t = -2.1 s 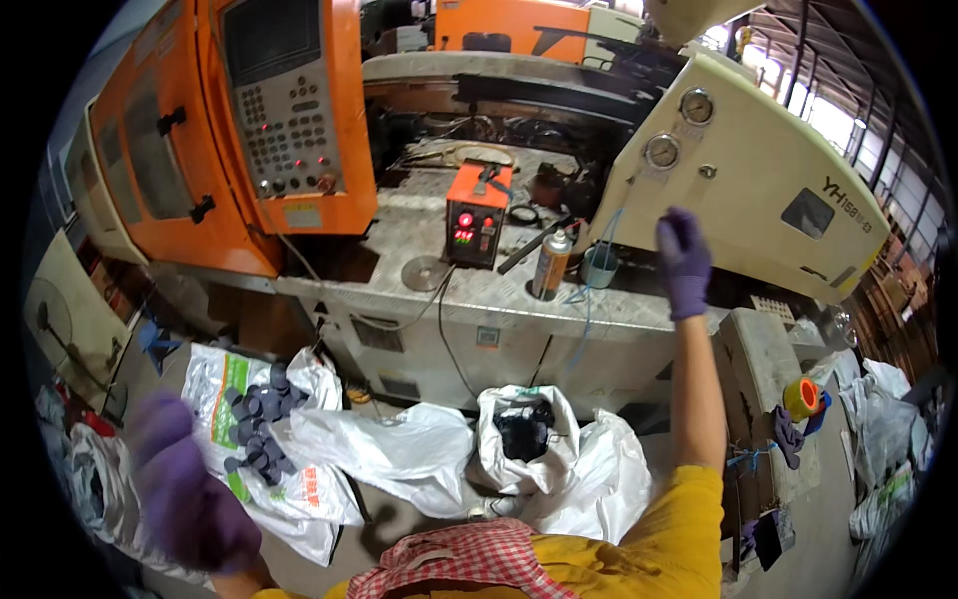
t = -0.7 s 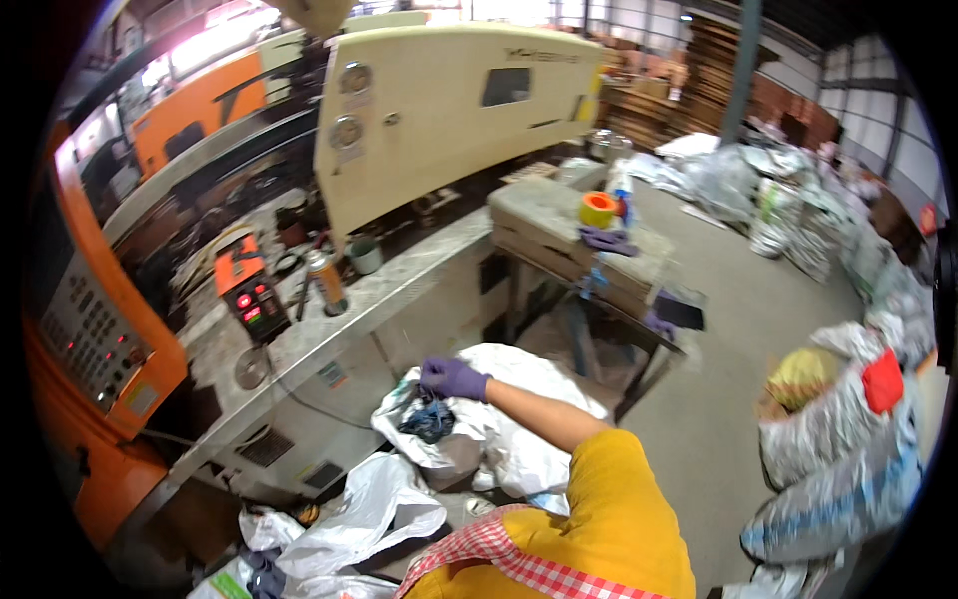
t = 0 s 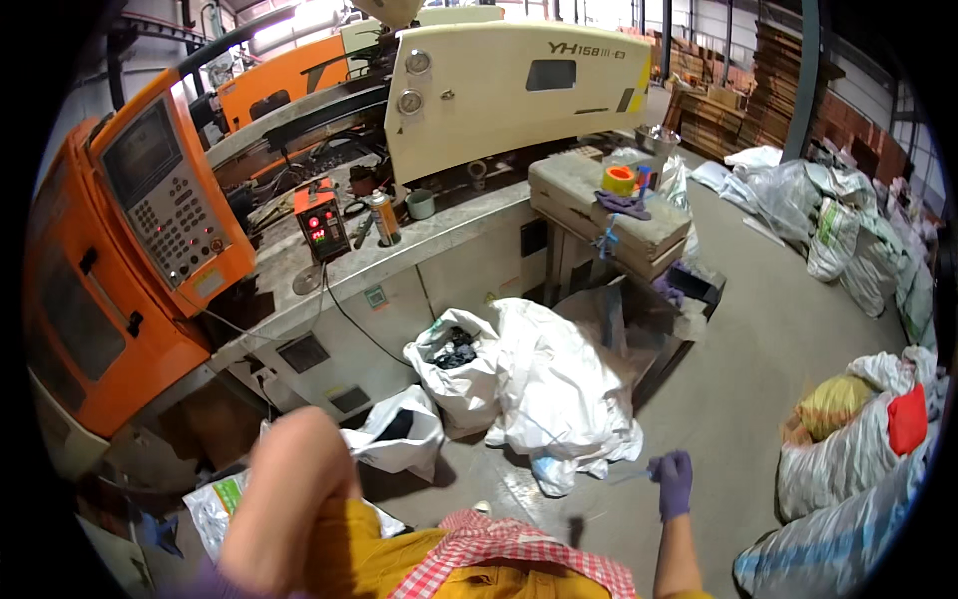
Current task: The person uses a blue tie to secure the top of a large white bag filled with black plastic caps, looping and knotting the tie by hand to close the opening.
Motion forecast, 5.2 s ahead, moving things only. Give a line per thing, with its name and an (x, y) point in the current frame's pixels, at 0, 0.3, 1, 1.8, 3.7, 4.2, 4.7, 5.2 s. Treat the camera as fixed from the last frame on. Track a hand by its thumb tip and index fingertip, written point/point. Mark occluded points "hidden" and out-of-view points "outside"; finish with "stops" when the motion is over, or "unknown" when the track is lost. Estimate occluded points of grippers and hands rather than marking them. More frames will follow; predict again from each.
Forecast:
blue plastic tie: (629, 476) (706, 544) hidden hidden hidden hidden hidden hidden
left hand: (327, 408)/(298, 371) (694, 457)/(703, 428) (849, 487)/(836, 496) unknown
right hand: (658, 456)/(658, 458) (737, 541)/(739, 539) unknown

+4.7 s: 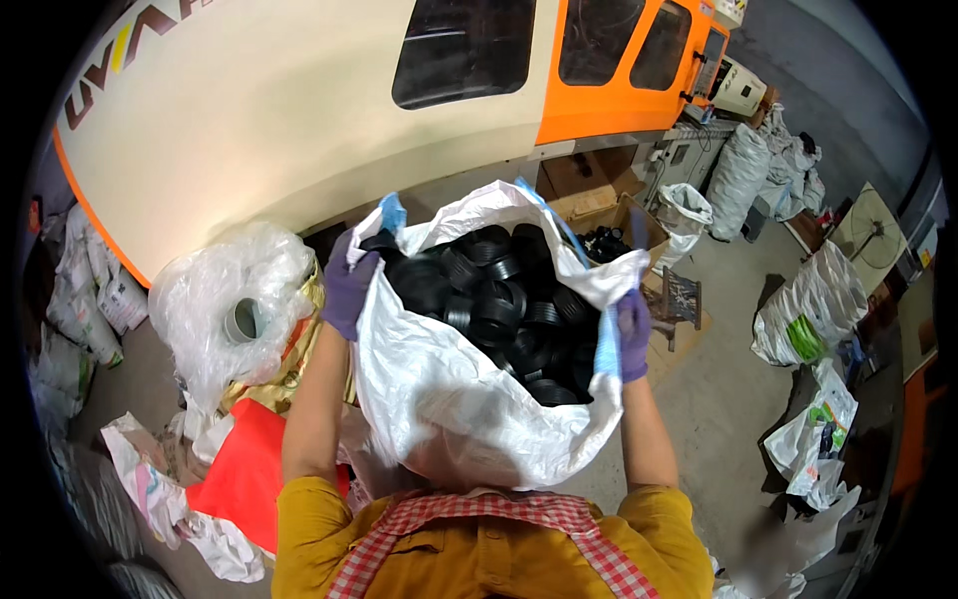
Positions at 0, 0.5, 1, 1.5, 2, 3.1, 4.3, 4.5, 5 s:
blue plastic tie: (566, 232) (741, 292) (658, 256) (697, 312) (706, 334) (712, 294) (720, 312) (760, 310) (705, 338)
large white sack with blue stripe: (486, 344) (494, 383) (461, 354) (471, 338) (500, 330) (665, 381) stops
long metal needle: hidden hidden hidden hidden hidden (783, 288) (813, 342) (798, 328) (812, 364)
black plastic cap: (379, 244) (343, 343) (337, 304) (280, 278) (390, 271) hidden hidden hidden hidden
left hand: (368, 258)/(361, 232) (307, 336)/(317, 318) (316, 292)/(316, 282) (271, 279)/(270, 259) (379, 256)/(392, 245) (661, 278)/(658, 277) (691, 283)/(735, 231) (721, 292)/(754, 269) (651, 260)/(666, 255)
right hand: (610, 310)/(611, 302) (614, 318)/(613, 308) (632, 280)/(629, 268) (713, 313)/(703, 308) (759, 330)/(741, 329) (760, 284)/(744, 283) (796, 318)/(780, 310) (766, 331)/(741, 320) (818, 346)/(815, 325)

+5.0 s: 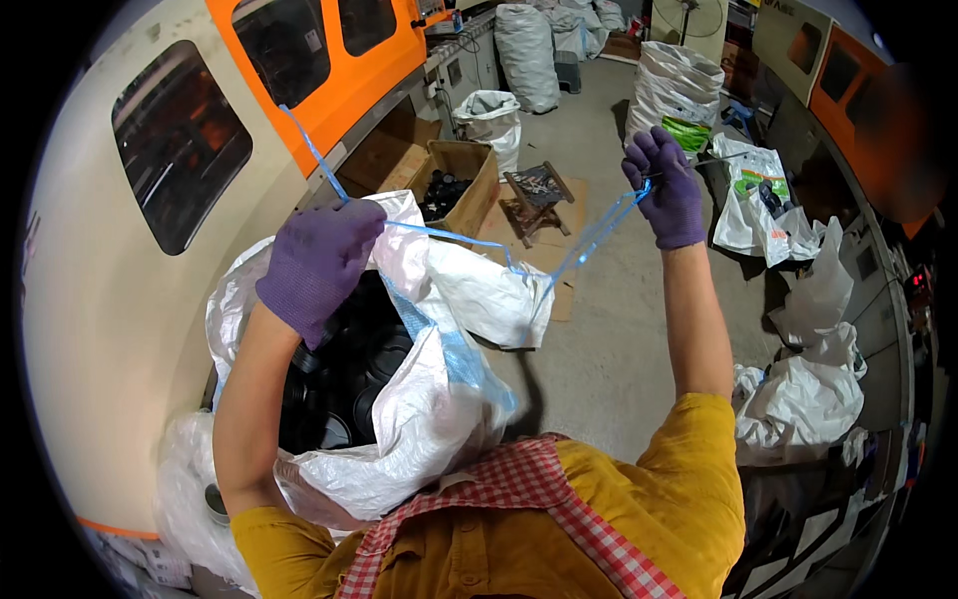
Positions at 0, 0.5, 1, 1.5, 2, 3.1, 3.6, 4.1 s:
blue plastic tie: (501, 250) (441, 228) (365, 194) (462, 261) (394, 289) (425, 287) (423, 300) (452, 312)
large white sack with blue stripe: (382, 374) (382, 374) (384, 381) (385, 371) (369, 392) (374, 379) (361, 388) (359, 386)
long metal needle: (674, 171) (469, 179) (432, 160) (407, 147) (413, 229) (448, 350) (430, 240) (481, 327)
left hand: (368, 238)/(380, 221) (400, 219)/(403, 209) (334, 206)/(336, 193) (358, 238)/(358, 231) (394, 276)/(392, 272) (432, 294)/(422, 287) (427, 335)/(407, 307) (424, 323)/(421, 299)
right hand: (665, 148)/(647, 130) (450, 234)/(429, 233) (398, 208)/(387, 195) (410, 194)/(403, 195) (409, 261)/(406, 265) (444, 311)/(434, 304) (424, 285)/(428, 293) (414, 280)/(416, 276)

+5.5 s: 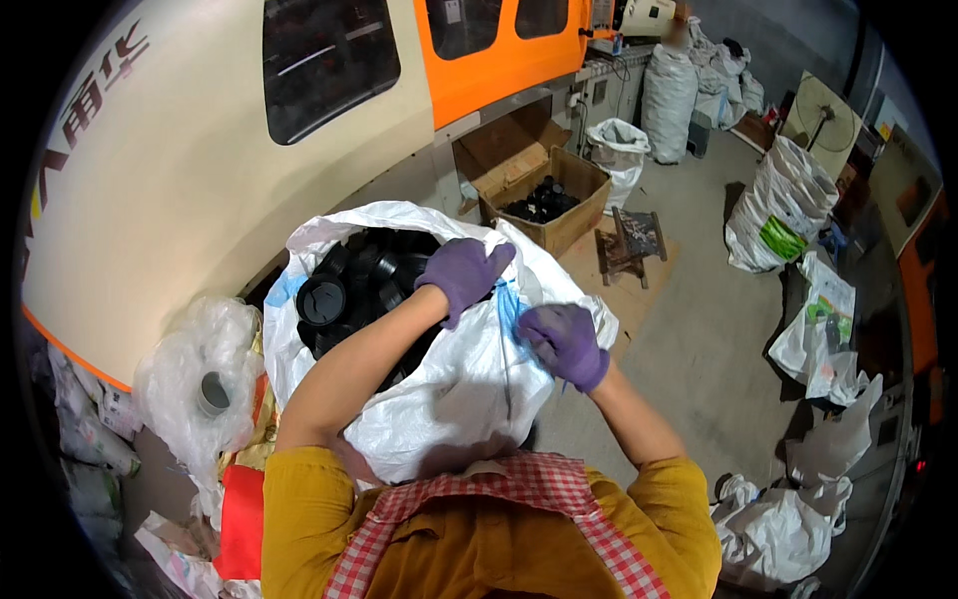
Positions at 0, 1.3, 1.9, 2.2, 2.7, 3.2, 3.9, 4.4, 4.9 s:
blue plastic tie: (509, 304) (521, 302) (519, 312) (541, 294) (531, 298) (519, 304) (525, 329) (535, 349) (524, 315)
long metal needle: (507, 382) hidden hidden (568, 222) (547, 286) (525, 350) (558, 309) (579, 282) (579, 281)
left hand: (509, 252)/(474, 272) (512, 287)/(518, 265) (514, 296)/(527, 290) (519, 287)/(523, 291) (513, 289)/(517, 292) (512, 281)/(515, 288) (502, 313)/(504, 303) (511, 313)/(528, 306) (496, 309)/(505, 303)
right hand: (531, 331)/(531, 326) (534, 298)/(532, 290) (518, 274)/(525, 266) (543, 256)/(530, 269) (529, 294)/(523, 282) (521, 308)/(520, 298) (529, 309)/(521, 293) (520, 303)/(508, 284) (533, 288)/(537, 279)

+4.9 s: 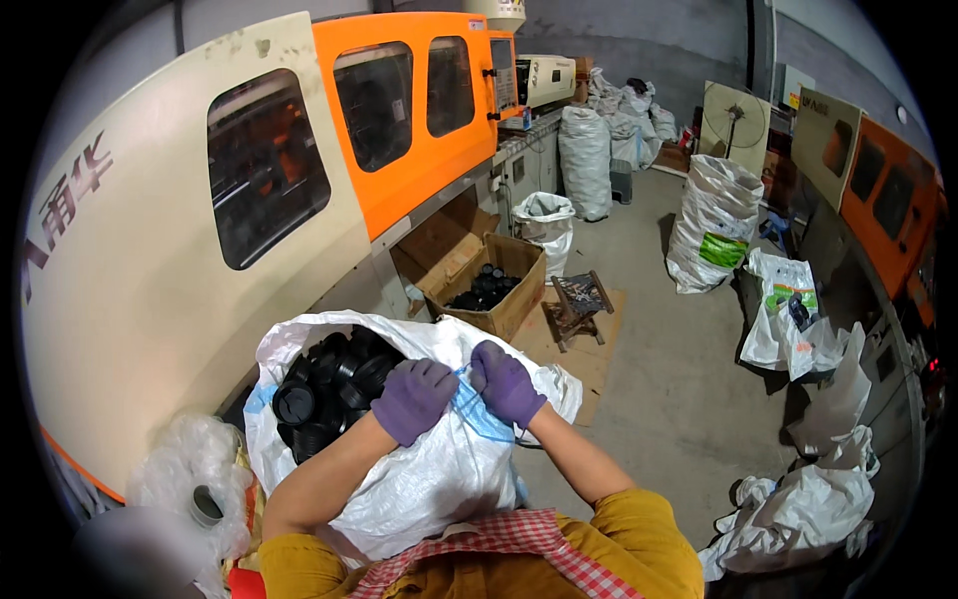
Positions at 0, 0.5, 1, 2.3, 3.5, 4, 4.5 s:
blue plastic tie: (472, 392) (472, 393) (468, 398) (487, 452) (445, 426) (469, 383) (462, 381)
large white sack with blue stripe: (389, 434) (398, 441) (406, 431) (390, 435) (363, 431) (377, 431) (380, 432)
long metal needle: (513, 352) (515, 352) (516, 351) (604, 342) (444, 407) (434, 401) (438, 382)
left hand: (445, 392)/(451, 385) (458, 411)/(460, 406) (448, 390)/(452, 383) (414, 457)/(415, 453) (391, 403)/(386, 385) (404, 389)/(405, 368) (396, 369)/(394, 359)
right hand: (476, 368)/(478, 359) (475, 380)/(472, 377) (470, 376)/(462, 376) (550, 351)/(542, 346) (483, 422)/(480, 408) (463, 422)/(461, 407) (470, 399)/(469, 391)

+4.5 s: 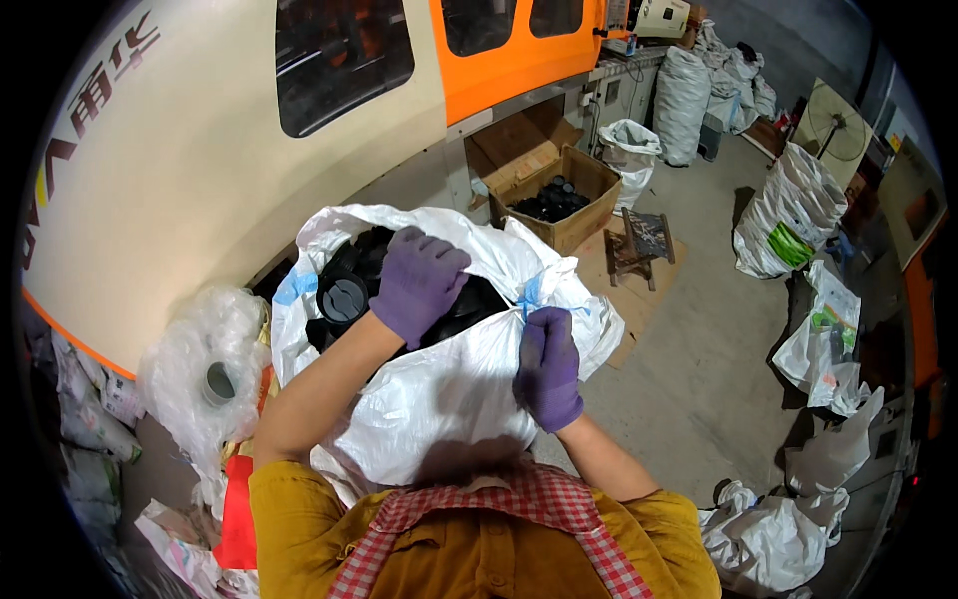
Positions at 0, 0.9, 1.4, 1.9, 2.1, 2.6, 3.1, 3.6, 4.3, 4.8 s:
blue plastic tie: (531, 305) (512, 299) (576, 292) (665, 281) (661, 308) (604, 392) (521, 336) (566, 345) (580, 359) (634, 381)
large white sack with blue stripe: (427, 344) (411, 352) (378, 382) (412, 356) (410, 351) (405, 341) (390, 357) (402, 349) (407, 334) (459, 345)
long metal needle: (504, 301) (425, 187) (339, 82) hidden hidden hidden (476, 356) (456, 321) (466, 299) (541, 302)
left hand: (458, 276)/(460, 265) (431, 210)/(436, 200) (361, 138)/(379, 132) (436, 386)/(447, 358) (436, 389)/(442, 373) (420, 348)/(423, 344) (410, 351)/(407, 343) (420, 284)/(426, 268) (416, 215)/(424, 186) (458, 259)/(454, 247)
right hand: (535, 328)/(536, 319) (479, 324)/(475, 307) (408, 238)/(389, 218) unknown

